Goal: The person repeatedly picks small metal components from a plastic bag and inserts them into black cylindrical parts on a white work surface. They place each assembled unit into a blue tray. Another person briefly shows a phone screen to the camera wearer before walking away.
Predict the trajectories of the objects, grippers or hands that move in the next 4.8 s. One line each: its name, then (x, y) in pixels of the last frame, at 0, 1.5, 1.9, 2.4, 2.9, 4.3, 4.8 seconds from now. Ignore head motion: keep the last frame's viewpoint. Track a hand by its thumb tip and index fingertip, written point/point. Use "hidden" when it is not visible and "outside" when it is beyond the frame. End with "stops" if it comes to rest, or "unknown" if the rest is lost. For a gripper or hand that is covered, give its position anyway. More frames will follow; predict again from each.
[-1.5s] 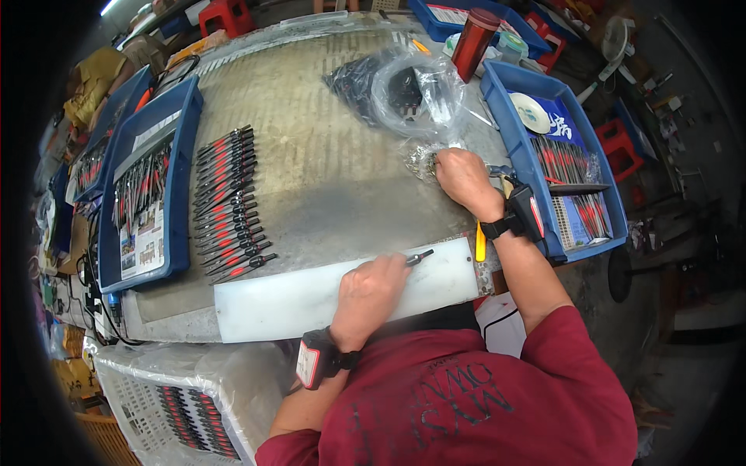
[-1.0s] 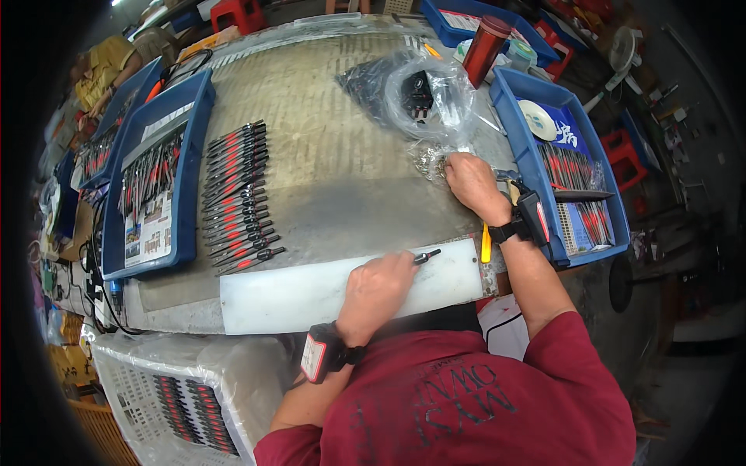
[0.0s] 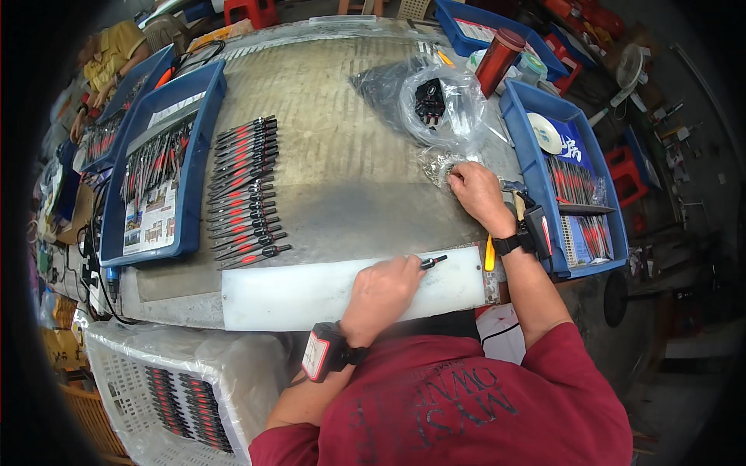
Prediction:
small clear bag of metal parts: (438, 165) (438, 165) (438, 165) (438, 165) (438, 165) (441, 183) (438, 187)
right hand: (453, 174)/(456, 175) (460, 178)/(459, 176) (456, 183)/(458, 182) (461, 182)/(460, 183) (462, 183)/(461, 183) (440, 162)/(437, 158) (437, 163)/(417, 143)

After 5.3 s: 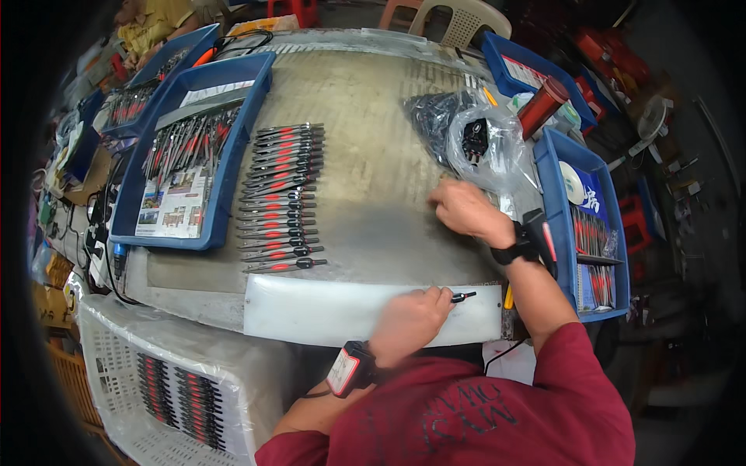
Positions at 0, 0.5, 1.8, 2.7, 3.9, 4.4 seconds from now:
right hand: (442, 212)/(433, 208) (466, 123)/(463, 98) (503, 225)/(501, 220) (494, 230)/(495, 231) (466, 294)/(468, 290) (464, 297)/(468, 293)

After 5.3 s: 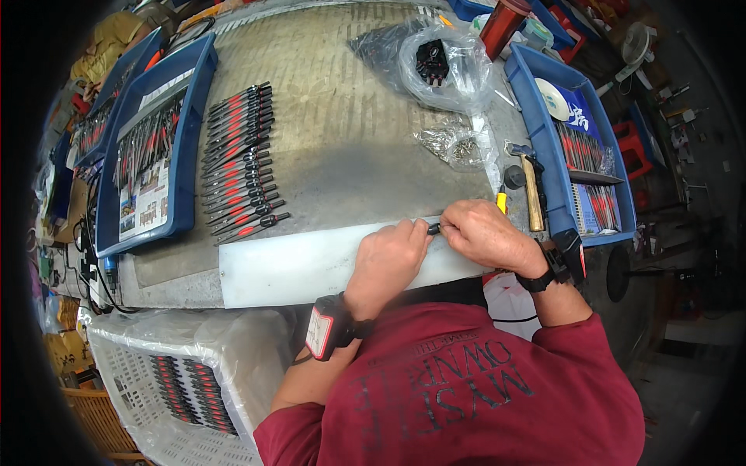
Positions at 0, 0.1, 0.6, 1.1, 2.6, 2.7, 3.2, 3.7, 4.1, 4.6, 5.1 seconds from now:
black and red drawing compass: (434, 230) (433, 229) (431, 230) (430, 230) (435, 235) (435, 234) (435, 234) (445, 237) (442, 246) (441, 249) (438, 254)
left hand: (425, 240)/(420, 232) (425, 240)/(420, 231) (426, 241)/(419, 231) (428, 239)/(416, 234) (427, 246)/(423, 233) (427, 246)/(423, 233) (428, 248)/(426, 234) (440, 241)/(429, 234) (444, 242)/(413, 254) (441, 247)/(413, 254) (439, 257)/(411, 259)
right hand: (450, 228)/(455, 228) (449, 226)/(455, 227) (444, 229)/(451, 222) (440, 230)/(441, 222) (442, 232)/(439, 230) (441, 229)/(437, 227) (442, 228)/(438, 227) (455, 243)/(449, 230) (446, 255)/(445, 244) (444, 258)/(443, 247) (446, 265)/(445, 255)

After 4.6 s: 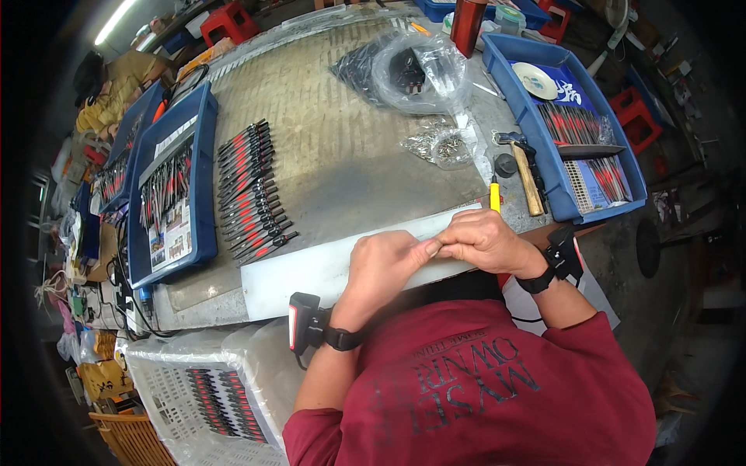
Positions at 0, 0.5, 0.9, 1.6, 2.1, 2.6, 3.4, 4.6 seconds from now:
black and red drawing compass: (436, 246) (433, 251) (435, 252) (434, 244) (424, 241) (366, 191) (256, 178) (260, 180)
left hand: (435, 244)/(412, 254) (434, 254)/(411, 259) (434, 251)/(410, 258) (429, 238)/(411, 254) (437, 241)/(416, 246) (360, 197)/(346, 205) (256, 187)/(252, 184) (222, 155)/(215, 151)
right hand: (440, 254)/(437, 244) (442, 260)/(439, 251) (440, 259)/(440, 248) (439, 251)/(439, 240) (438, 247)/(438, 238) (439, 236)/(433, 218) (439, 234)/(436, 226) (443, 232)/(436, 224)

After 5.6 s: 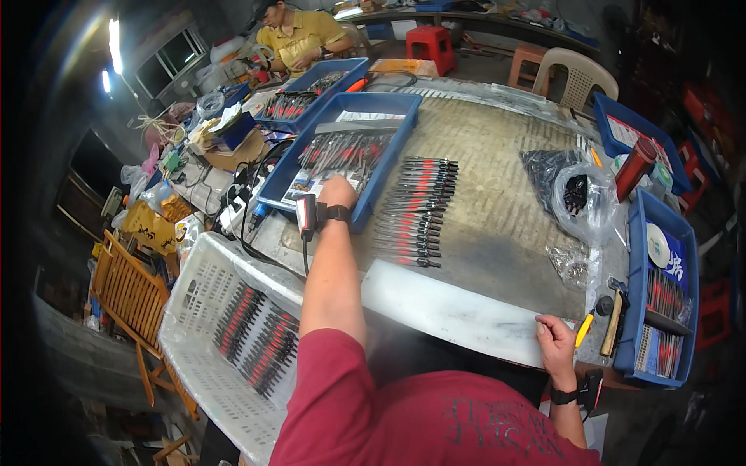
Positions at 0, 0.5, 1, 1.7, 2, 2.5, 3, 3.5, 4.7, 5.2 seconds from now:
black and red compass leg: hidden (492, 194) (528, 311) (519, 281) (524, 295) (524, 303) (520, 302) (539, 334) (534, 334) (532, 333)
black and red compass leg: hidden hidden hidden hidden hidden hidden (668, 339) (573, 333) (540, 335) (536, 335)
left hand: (345, 187)/(342, 185) (488, 197)/(485, 194) (522, 316)/(524, 306) (518, 270)/(519, 269) (524, 285)/(524, 285) (526, 294)/(523, 294) (522, 294)/(520, 293) (545, 325)/(543, 324) stops
right hand: (540, 329)/(538, 323) (537, 325)/(536, 320) (540, 325)/(543, 322) (652, 323)/(655, 317) (659, 354)/(659, 352) (654, 352)/(654, 347) (664, 344)/(667, 345) (568, 340)/(570, 334) (535, 342)/(535, 340) (532, 343)/(529, 341)

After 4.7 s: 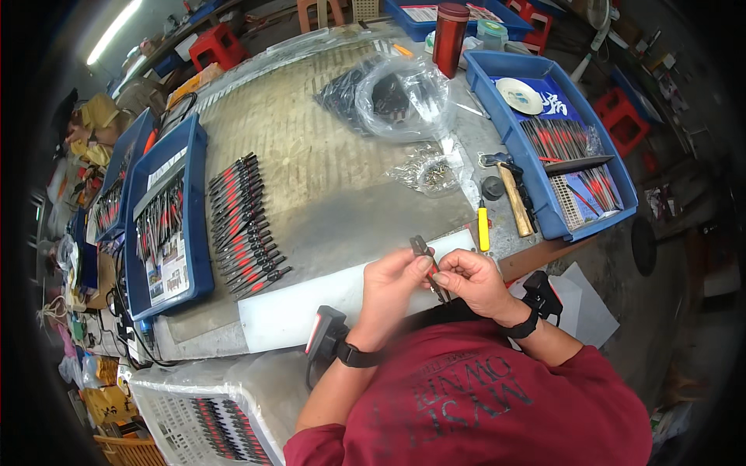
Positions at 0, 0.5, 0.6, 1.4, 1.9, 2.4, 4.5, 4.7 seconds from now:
black and red compass leg: (428, 273) (426, 272) (426, 272) (422, 279) (428, 299) (434, 245) (402, 240) (401, 239)
black and red compass leg: (435, 269) (432, 270) (432, 271) (428, 279) (433, 300) (438, 247) (406, 244) (405, 242)
left hand: (425, 259)/(430, 258) (429, 262)/(432, 262) (429, 262)/(430, 263) (429, 266)/(430, 276) (442, 285)/(438, 289) (434, 254)/(425, 246) (401, 254)/(394, 250) (400, 253)/(393, 246)
right hand: (436, 278)/(434, 275) (433, 280)/(430, 279) (433, 279)/(430, 280) (439, 270)/(437, 269) (439, 264)/(444, 266) (439, 231)/(442, 239) (392, 114)/(392, 111) (403, 114)/(404, 110)

